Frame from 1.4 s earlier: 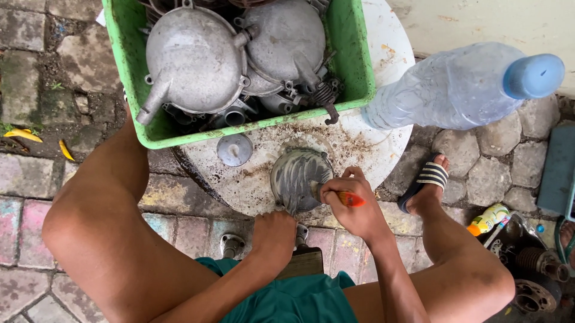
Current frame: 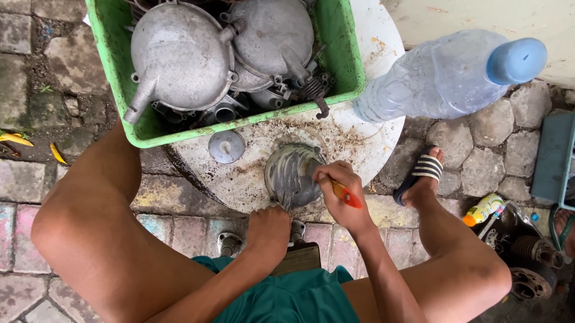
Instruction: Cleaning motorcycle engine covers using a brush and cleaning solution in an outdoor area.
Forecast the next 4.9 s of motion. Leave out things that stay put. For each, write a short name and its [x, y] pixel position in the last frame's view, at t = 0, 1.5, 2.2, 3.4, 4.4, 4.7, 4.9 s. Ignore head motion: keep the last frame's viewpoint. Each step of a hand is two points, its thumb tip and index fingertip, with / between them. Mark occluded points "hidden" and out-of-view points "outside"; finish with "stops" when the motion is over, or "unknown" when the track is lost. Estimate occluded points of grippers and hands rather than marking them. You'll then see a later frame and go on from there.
round metal engine cover: [295, 175] [295, 175] [295, 175] [305, 167] [300, 169] stops
paintbrush with orange-tipped handle: [336, 187] [319, 192] [329, 190] [356, 223] [354, 195] [353, 195] [358, 192]
left hand: [269, 232]/[278, 232] [273, 233]/[278, 229] [278, 226]/[280, 237] [305, 199]/[302, 221] [303, 208]/[293, 227] [301, 210]/[290, 229] [300, 211]/[288, 231]
right hand: [322, 174]/[314, 182] [298, 186]/[297, 197] [315, 180]/[316, 198] [344, 217]/[332, 198] [350, 186]/[336, 176] [347, 183]/[331, 178] [353, 181]/[341, 169]

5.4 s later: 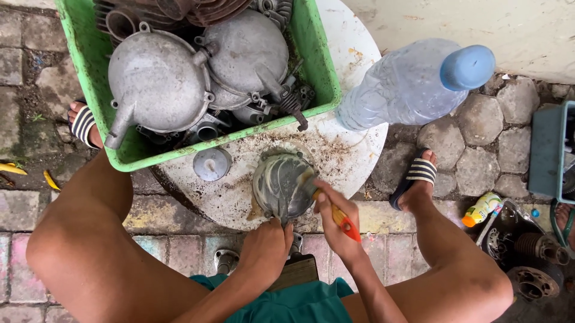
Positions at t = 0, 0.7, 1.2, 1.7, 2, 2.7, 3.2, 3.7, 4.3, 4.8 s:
paintbrush with orange-tipped handle: [332, 208] [317, 202] [338, 210] [353, 213] [354, 215] [363, 202] [340, 228] [356, 199] [356, 195] [351, 202]
left hand: [291, 227]/[280, 236] [290, 225]/[279, 235] [289, 223]/[283, 243] [283, 215]/[282, 239] [280, 210]/[281, 240] [284, 210]/[282, 237] [284, 213]/[281, 239] [289, 215]/[285, 242] [286, 214]/[284, 242] [284, 214]/[282, 243]
right hand: [320, 198]/[313, 183] [302, 191]/[293, 182] [331, 200]/[318, 198] [347, 200]/[332, 198] [349, 205]/[332, 200] [363, 191]/[345, 187] [338, 222]/[319, 219] [352, 187]/[338, 184] [353, 183]/[342, 178] [347, 191]/[333, 190]

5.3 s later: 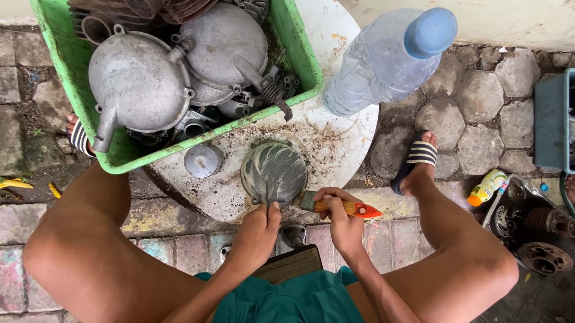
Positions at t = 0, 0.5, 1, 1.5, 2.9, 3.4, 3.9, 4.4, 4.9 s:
paintbrush with orange-tipped handle: [334, 205] [330, 207] [346, 192] [318, 196] [268, 190] [292, 199] [293, 186] [307, 183] [322, 198]
left hand: [276, 205]/[276, 233] [277, 205]/[277, 231] [280, 207]/[280, 234] [289, 217]/[288, 238] [293, 220]/[291, 242] stops
right hand: [329, 198]/[314, 202] [327, 203]/[311, 208] [344, 181]/[332, 178] [304, 185]/[295, 181] [248, 185]/[246, 192] [274, 197]/[279, 210] [276, 180]/[271, 173] [295, 175]/[286, 175] [309, 192]/[299, 193]

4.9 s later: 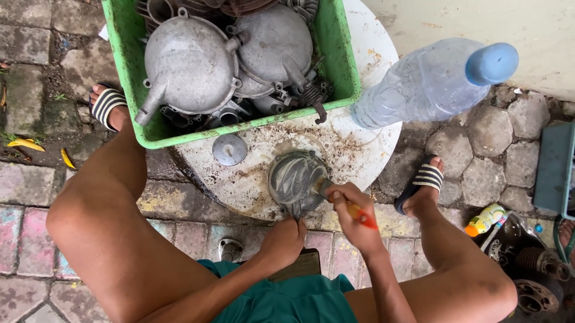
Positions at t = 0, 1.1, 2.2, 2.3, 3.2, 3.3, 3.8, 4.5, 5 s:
round metal engine cover: [298, 180] [302, 176] [329, 181] [330, 180] [346, 154] [346, 152] stops
paintbrush with orange-tipped handle: [345, 203] [371, 216] [388, 204] [380, 205] [409, 202] [412, 204] [372, 195] [288, 186] [280, 185]
left hand: [305, 219]/[299, 244] [301, 207]/[295, 226] [308, 211]/[304, 233] [316, 215]/[306, 231] [338, 190]/[330, 199] [341, 188]/[333, 197] [330, 186]/[322, 189] [283, 181]/[280, 174] [282, 190]/[273, 173]
right hand: [334, 195]/[323, 194] [366, 207]/[352, 203] [383, 186]/[377, 174] [368, 192]/[370, 179] [410, 187]/[405, 178] [407, 188]/[409, 178] [357, 186]/[363, 179] [283, 202]/[284, 178] [290, 220]/[275, 178]

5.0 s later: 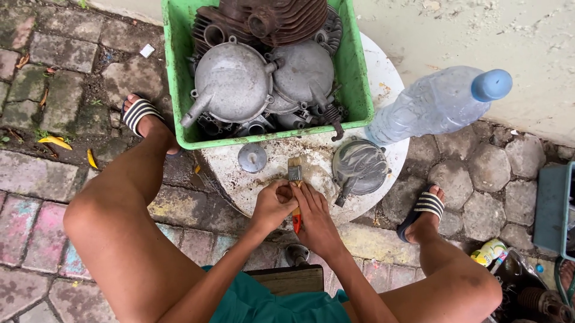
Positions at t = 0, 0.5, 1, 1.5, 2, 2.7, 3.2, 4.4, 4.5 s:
round metal engine cover: [233, 82] [233, 82] [233, 82] [233, 82] [233, 82] [233, 82] [233, 82] [297, 143] [305, 166]
paintbrush with orange-tipped handle: [296, 194] [289, 192] [283, 187] [258, 165] [252, 157] [248, 159] stops
left hand: [297, 199]/[288, 184] [291, 202]/[287, 188] [284, 204]/[281, 184] [250, 179]/[249, 175] [249, 168]/[248, 163] [255, 169]/[248, 159] [209, 124]/[190, 107] [288, 191]/[247, 152] [295, 205]/[269, 175]
right hand: [302, 228]/[293, 186] [290, 227]/[290, 188] [291, 218]/[284, 188] [270, 201]/[261, 170] [254, 194]/[258, 158] [258, 191]/[261, 157] [255, 150]/[267, 122] [307, 171]/[327, 151] [317, 185]/[337, 162]

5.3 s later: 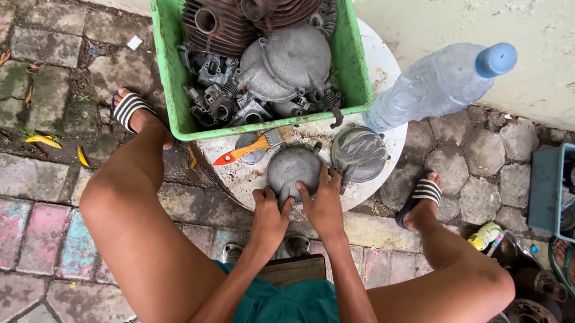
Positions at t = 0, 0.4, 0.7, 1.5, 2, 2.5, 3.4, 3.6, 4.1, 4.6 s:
paintbrush with orange-tipped handle: [252, 147] [252, 147] [250, 154] [267, 165] [282, 159] [282, 159] [282, 159] hidden hidden hidden
clear plastic bottle with blue cap: [434, 84] [434, 84] [434, 84] [434, 84] [434, 84] [422, 105] [384, 140] [396, 128] [423, 117] [421, 118]
left hand: [287, 197]/[270, 189] [267, 183]/[240, 180] [235, 160]/[234, 153] [260, 191]/[258, 176] [283, 185]/[281, 172] [455, 140]/[429, 43] [331, 159]/[366, 142] [297, 141]/[321, 130] [292, 148]/[301, 140] [286, 152]/[292, 145]
right hand: [300, 183]/[325, 167] [289, 179]/[294, 161] [251, 164]/[247, 145] [270, 185]/[259, 171] [345, 160]/[359, 153] [412, 126]/[436, 103] [399, 132]/[385, 125] [397, 138]/[397, 134] [393, 143]/[399, 135] [372, 151]/[385, 134]

